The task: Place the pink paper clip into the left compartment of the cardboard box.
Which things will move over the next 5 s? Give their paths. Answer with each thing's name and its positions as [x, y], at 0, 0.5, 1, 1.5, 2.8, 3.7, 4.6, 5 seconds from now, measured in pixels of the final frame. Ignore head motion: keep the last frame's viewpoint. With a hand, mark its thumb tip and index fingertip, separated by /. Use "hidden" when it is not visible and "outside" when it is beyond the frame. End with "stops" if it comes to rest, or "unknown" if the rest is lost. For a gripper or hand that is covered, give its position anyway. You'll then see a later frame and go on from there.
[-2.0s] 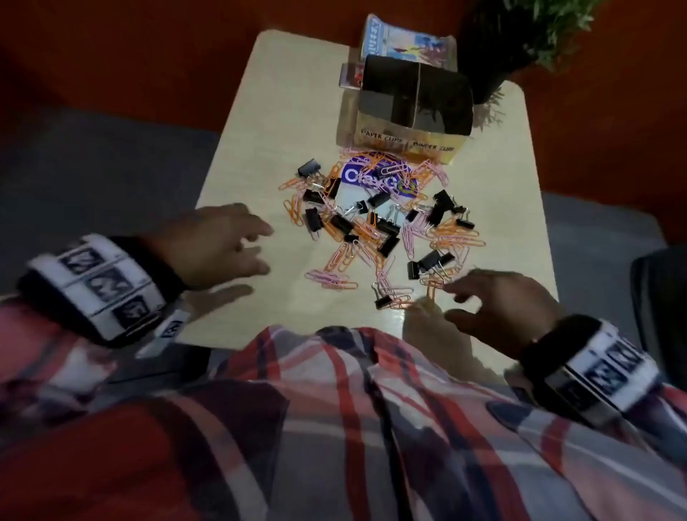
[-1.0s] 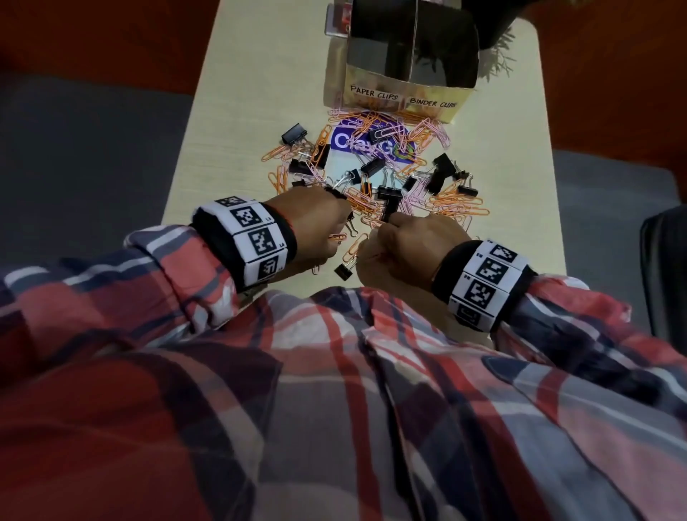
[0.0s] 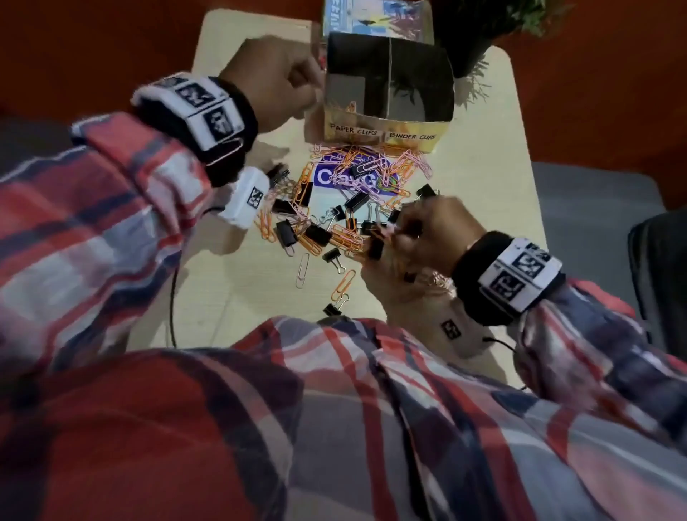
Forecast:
bunch of pink and orange paper clips: [265, 223] [265, 223] [281, 208] [280, 206] [298, 115] hidden hidden hidden
bunch of pink and orange paper clips: hidden hidden hidden hidden hidden [325, 149] [339, 134] [400, 85]
bunch of orange and pink paper clips: hidden hidden hidden hidden hidden hidden [400, 178] [421, 175]
left hand: [317, 92]/[320, 85] [262, 240]/[257, 190] [280, 212]/[277, 196] [268, 204]/[274, 195] [299, 113]/[301, 103] [323, 138]/[312, 122] [316, 125]/[313, 132] [382, 74]/[381, 84]
right hand: [399, 241]/[397, 245] [341, 76]/[349, 64] [370, 178]/[375, 184] [349, 244]/[347, 225] [400, 69]/[394, 78] [403, 186]/[395, 153] [400, 180]/[398, 176] [418, 182]/[418, 181]

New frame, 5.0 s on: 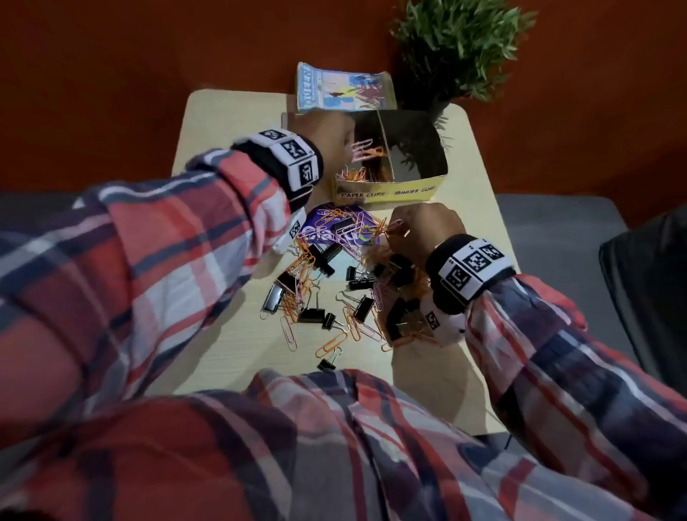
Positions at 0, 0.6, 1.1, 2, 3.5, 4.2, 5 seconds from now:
bunch of orange and pink paper clips: [394, 226] [363, 141] hidden hidden hidden hidden hidden
left hand: [347, 143]/[348, 150] [311, 176]/[301, 174] [301, 210]/[297, 200] [308, 230]/[306, 226] [339, 229]/[361, 221] [304, 218]/[308, 217] [300, 271]/[293, 251]
right hand: [392, 233]/[392, 231] [368, 146]/[362, 150] [326, 119]/[329, 128] [351, 247]/[360, 220] [376, 224]/[382, 224] [314, 115]/[309, 127] [342, 208]/[352, 209]

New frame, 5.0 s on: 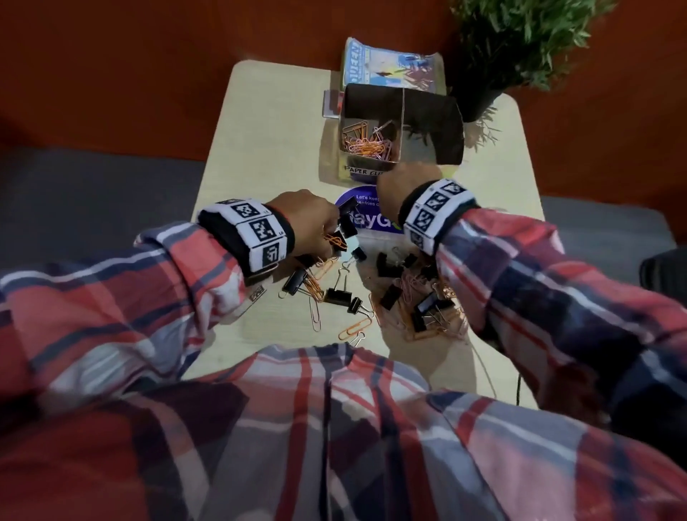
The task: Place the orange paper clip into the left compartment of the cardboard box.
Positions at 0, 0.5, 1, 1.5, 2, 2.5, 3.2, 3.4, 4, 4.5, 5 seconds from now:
bunch of orange paper clips: [335, 240] [327, 233] [329, 181] [382, 108] hidden hidden hidden hidden hidden hidden hidden
black binder clip: hidden [333, 249] [333, 249] [333, 249] [333, 249] [333, 249] [315, 188] [311, 191] stops
bunch of orange paper clips: hidden hidden hidden hidden hidden hidden [326, 249] [326, 249] [332, 252] [344, 249] [344, 213]
left hand: [334, 251]/[329, 230] [324, 242]/[320, 237] [331, 193]/[322, 195] [375, 114]/[375, 118] [372, 127]/[371, 120] [322, 246]/[323, 232] [316, 197]/[311, 175] [306, 198]/[304, 180] [324, 257]/[321, 238] [330, 249]/[329, 240] [336, 211]/[329, 216]
right hand: [383, 192]/[392, 195] [391, 269]/[403, 238] [396, 252]/[411, 256] [389, 269]/[406, 256] [396, 248]/[401, 245] [412, 241]/[416, 236] [368, 108]/[363, 113] [367, 130]/[370, 136] [413, 228]/[413, 215] [393, 266]/[404, 245] [397, 255]/[398, 243]

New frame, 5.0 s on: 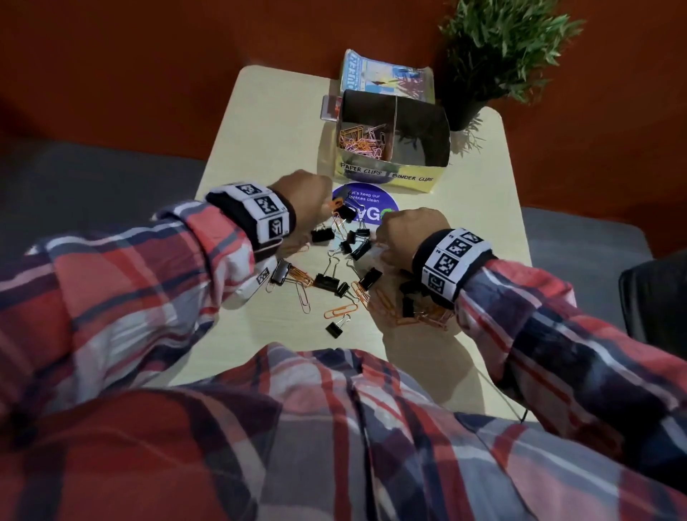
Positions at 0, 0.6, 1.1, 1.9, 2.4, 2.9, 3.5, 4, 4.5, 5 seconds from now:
bunch of orange paper clips: [336, 204] [350, 137] hidden hidden hidden hidden hidden hidden hidden hidden
black binder clip: hidden hidden hidden hidden hidden hidden [282, 270] [281, 269] [281, 268] [290, 231]
left hand: [329, 200]/[322, 205] [342, 130]/[337, 142] [355, 122]/[357, 120] [307, 239]/[315, 215] [299, 240]/[305, 212] [294, 226]/[294, 228] [313, 248]/[320, 244] [302, 272]/[299, 271] [296, 255]/[298, 249] [309, 218]/[311, 214]
right hand: [383, 245]/[385, 234] [374, 250]/[378, 246] [380, 249]/[376, 248] [387, 114]/[383, 126] [352, 130]/[357, 129] [390, 181]/[394, 187] [344, 320]/[380, 302] [355, 296]/[358, 291] [385, 281]/[383, 285] [373, 288]/[368, 286]

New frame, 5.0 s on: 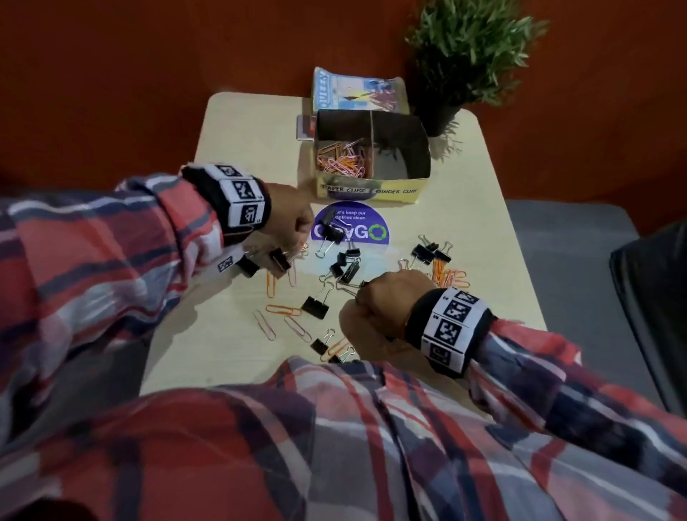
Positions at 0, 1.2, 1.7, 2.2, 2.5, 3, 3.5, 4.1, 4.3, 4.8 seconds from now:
black binder clip: [279, 260] [283, 258] [262, 253] [261, 246] [257, 239] stops
left hand: [297, 245]/[298, 241] [296, 267]/[279, 243] [260, 261]/[251, 246] [262, 258]/[263, 238] [271, 302]/[267, 283] [259, 313]/[253, 274] [266, 328]/[269, 278] [273, 335]/[286, 301] [277, 350]/[287, 304] [306, 335]/[313, 301]
right hand: [370, 310]/[365, 308] [368, 132]/[365, 147] [286, 235]/[289, 234] [319, 257]/[282, 260] [318, 269]/[285, 265] [303, 317]/[280, 300] [306, 316]/[283, 301] [348, 328]/[333, 300] [361, 338]/[352, 319] [383, 364]/[362, 335]

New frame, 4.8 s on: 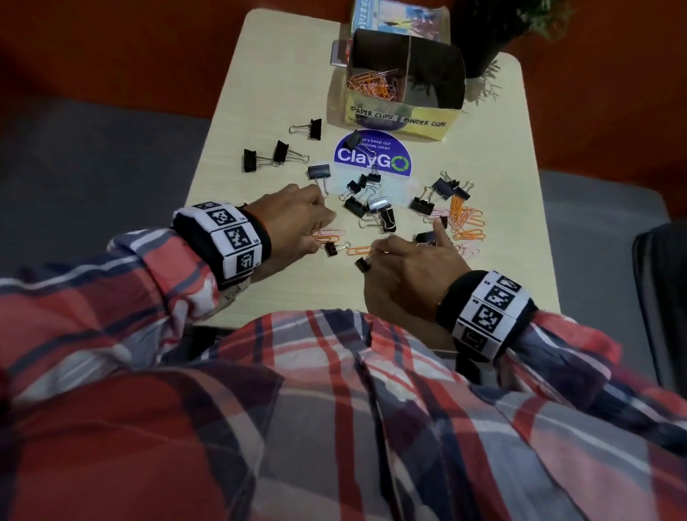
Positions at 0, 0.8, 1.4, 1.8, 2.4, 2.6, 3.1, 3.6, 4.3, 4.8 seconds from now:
orange paper clip: hidden hidden hidden [346, 228] [348, 230] [359, 229] [368, 160] [378, 81] hidden hidden
orange paper clip: hidden hidden hidden hidden [383, 241] [383, 241] hidden hidden hidden [398, 205]
left hand: [319, 246]/[328, 218] [329, 251]/[354, 227] [343, 237]/[339, 213] [332, 225]/[338, 213] [337, 232]/[352, 215] [350, 228]/[359, 215] [349, 225]/[353, 222] [364, 92]/[368, 88] [351, 152]/[351, 148] [332, 217]/[337, 216]
right hand: [388, 281]/[372, 255] [421, 276]/[405, 269] [389, 237]/[387, 227] [413, 226]/[401, 219] [420, 250]/[426, 250] [400, 243]/[407, 241] [379, 237]/[385, 236] [372, 249]/[378, 244] [379, 229]/[394, 234] [404, 214]/[412, 216]

